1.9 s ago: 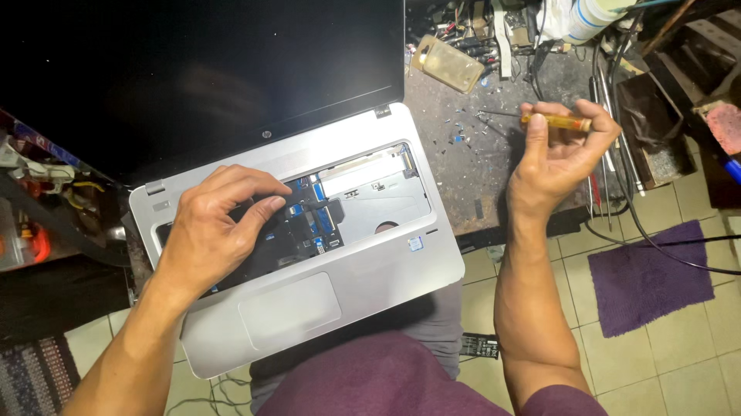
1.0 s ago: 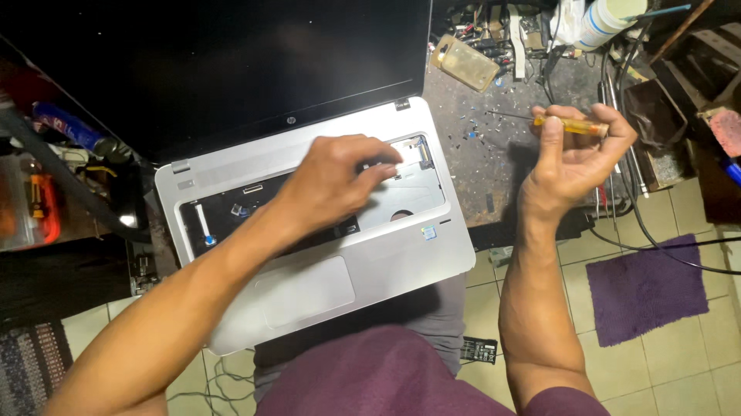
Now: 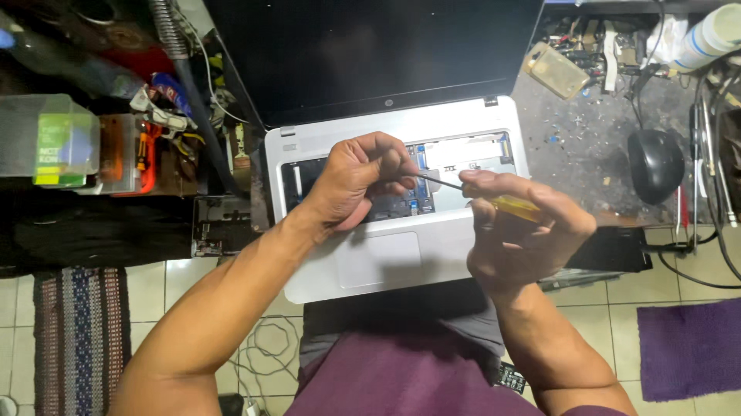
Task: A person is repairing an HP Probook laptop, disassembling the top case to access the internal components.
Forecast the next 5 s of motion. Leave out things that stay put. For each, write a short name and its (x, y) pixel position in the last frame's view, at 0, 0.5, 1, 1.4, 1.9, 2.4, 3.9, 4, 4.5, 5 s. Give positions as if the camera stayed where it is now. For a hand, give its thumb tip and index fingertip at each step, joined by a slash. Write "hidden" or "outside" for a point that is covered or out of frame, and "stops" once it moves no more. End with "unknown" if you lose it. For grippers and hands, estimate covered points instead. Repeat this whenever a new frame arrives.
yellow-handled screwdriver: (484, 196) (397, 192) (351, 200) (352, 207) (343, 218) (345, 218) (329, 228) (326, 226) (316, 227) (325, 220)
left hand: (397, 156)/(405, 160) (349, 177)/(352, 171) (320, 182)/(326, 176) (325, 203)/(312, 156) (343, 218)/(350, 218) (336, 215)/(350, 215) (340, 220)/(342, 226) (336, 218)/(339, 227) (348, 217)/(341, 231) (339, 208)/(334, 222)
right hand: (487, 200)/(531, 195) (400, 194)/(432, 187) (365, 202)/(380, 190) (361, 214)/(379, 191) (347, 216)/(328, 194) (348, 215)/(327, 192) (339, 218)/(312, 209) (332, 216)/(306, 209) (326, 224)/(293, 202) (328, 220)/(294, 193)

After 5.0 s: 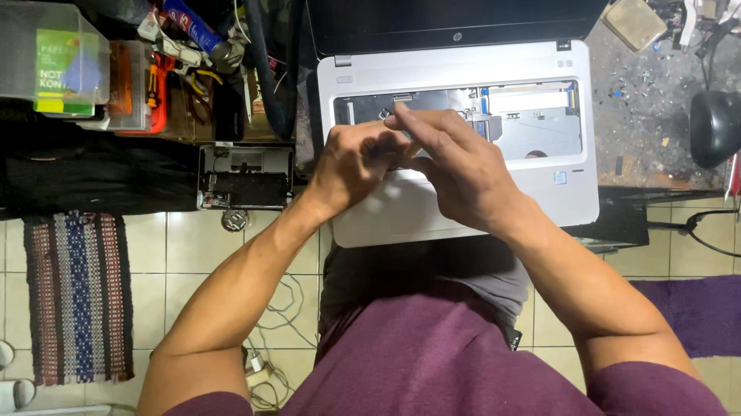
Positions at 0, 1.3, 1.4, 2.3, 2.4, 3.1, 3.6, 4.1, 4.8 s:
yellow-handled screwdriver: (410, 149) hidden hidden hidden hidden outside (719, 109) (720, 112) (531, 116)
left hand: (407, 144)/(400, 159) (420, 157)/(387, 53) (425, 165)/(406, 81) (376, 157)/(386, 63) (382, 159)/(387, 60) (423, 134)/(443, 84) (475, 114)/(493, 85) (558, 119)/(565, 100) (453, 134)/(451, 129)
right hand: (406, 153)/(387, 112) (407, 134)/(392, 122) (411, 144)/(392, 117) (418, 146)/(381, 140) (413, 143)/(383, 135) outside (738, 107)/outside outside (530, 119)/(590, 67)

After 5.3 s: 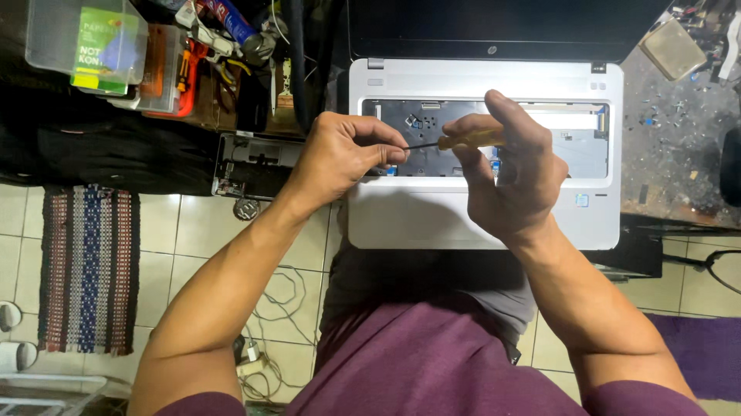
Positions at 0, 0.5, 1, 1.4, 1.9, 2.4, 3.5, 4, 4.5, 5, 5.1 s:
yellow-handled screwdriver: (457, 141) (412, 160) (401, 159) (395, 164) (391, 161) hidden hidden hidden hidden hidden hidden
left hand: (410, 154)/(407, 149) (392, 164)/(399, 163) (384, 166)/(397, 162) (383, 165)/(394, 164) (396, 173)/(393, 166) (392, 175)/(389, 155) (377, 160)/(373, 173) (382, 161)/(383, 181) (378, 161)/(380, 183) (391, 160)/(392, 177) (383, 148)/(397, 164)
right hand: (464, 135)/(494, 104) (411, 161)/(396, 126) (405, 159)/(389, 127) (397, 168)/(383, 140) (377, 168)/(385, 158) (370, 157)/(406, 154) (411, 171)/(355, 149) (384, 167)/(354, 153) (381, 164)/(355, 144) (386, 162)/(364, 139) (387, 160)/(363, 140)

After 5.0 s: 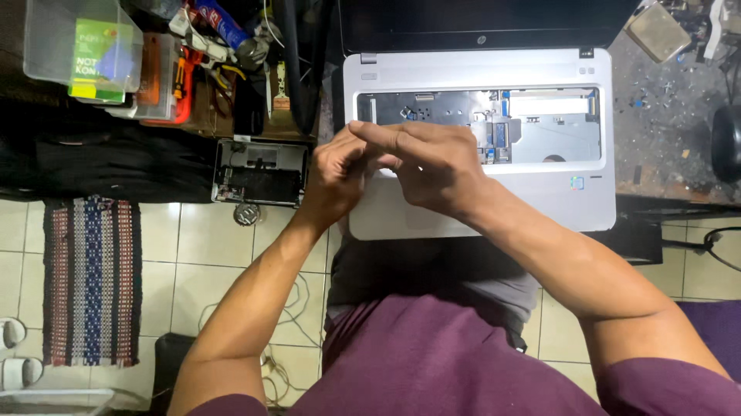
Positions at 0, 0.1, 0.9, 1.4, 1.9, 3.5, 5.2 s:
left hand: (387, 149)/(389, 165) (379, 136)/(393, 151) (377, 134)/(390, 163) (381, 144)/(379, 171) (377, 144)/(396, 166) unknown
right hand: (382, 149)/(360, 126) (383, 146)/(358, 126) (387, 146)/(358, 134) (394, 144)/(360, 135) (389, 149)/(367, 143) outside outside

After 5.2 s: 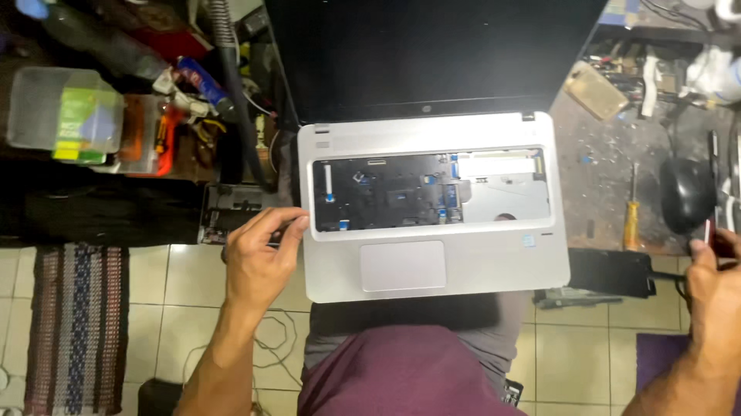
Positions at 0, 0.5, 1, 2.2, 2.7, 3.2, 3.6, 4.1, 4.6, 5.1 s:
red tweezers: (707, 232) (608, 205) (499, 176) (374, 152) stops
left hand: (304, 219)/(305, 216) (304, 220)/(309, 220) (320, 212)/(325, 203) (321, 210)/(328, 200) (321, 210)/(328, 199) (329, 198)/(332, 194) (324, 202)/(324, 190) (322, 203)/(323, 192) (322, 202)/(324, 193) (328, 217)/(331, 199)

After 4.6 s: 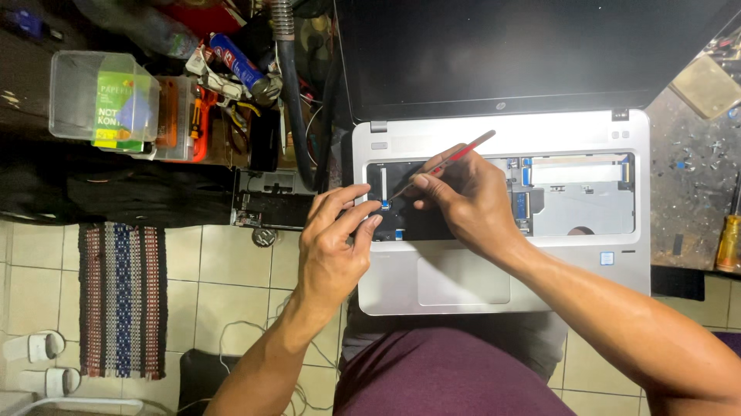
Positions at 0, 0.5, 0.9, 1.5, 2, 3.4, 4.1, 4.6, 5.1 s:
red tweezers: (443, 164) (443, 165) (442, 166) (466, 281) (454, 290) (449, 296) stops
left hand: (378, 215)/(379, 206) (384, 232)/(387, 213) (380, 230)/(388, 207) (382, 251)/(393, 229) (385, 255)/(395, 235) (386, 259)/(396, 243) stops
right hand: (414, 176)/(419, 174) (412, 176)/(418, 175) (414, 176)/(419, 173) (439, 266)/(424, 257) (433, 269)/(422, 263) stops

